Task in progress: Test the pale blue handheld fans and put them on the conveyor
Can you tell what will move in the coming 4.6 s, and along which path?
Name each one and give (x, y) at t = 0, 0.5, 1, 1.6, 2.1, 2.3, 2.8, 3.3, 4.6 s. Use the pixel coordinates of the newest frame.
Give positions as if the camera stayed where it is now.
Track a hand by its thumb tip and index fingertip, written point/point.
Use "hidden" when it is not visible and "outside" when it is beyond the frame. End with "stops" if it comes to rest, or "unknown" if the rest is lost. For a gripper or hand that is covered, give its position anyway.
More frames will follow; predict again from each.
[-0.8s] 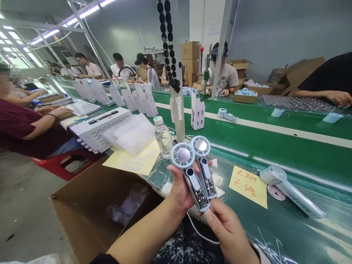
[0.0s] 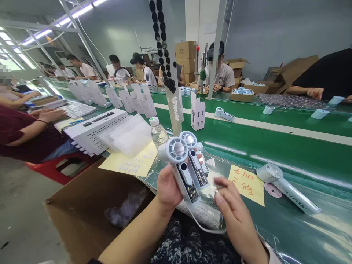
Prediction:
pale blue handheld fan: (182, 168) (198, 175) (202, 185) (203, 186) (201, 188) (205, 190) (205, 189) (211, 198) (218, 200)
pale blue handheld fan: (194, 158) (237, 186) (240, 194) (239, 198) (237, 201) (237, 198) (239, 199) (244, 211) (245, 208)
white charging cable: (201, 227) (204, 216) hidden hidden hidden hidden hidden hidden hidden
left hand: (171, 166)/(191, 167) (200, 186)/(204, 174) (211, 205)/(211, 192) (213, 209)/(212, 193) (208, 198)/(208, 194) (211, 200)/(210, 191) (214, 199)/(210, 188) (205, 193)/(209, 185) (216, 204)/(215, 189)
right hand: (216, 196)/(211, 197) (231, 195)/(227, 183) (235, 202)/(225, 188) (236, 212)/(226, 197) (232, 206)/(224, 201) (235, 204)/(225, 197) (233, 201)/(229, 193) (253, 205)/(233, 197) (248, 193)/(239, 183)

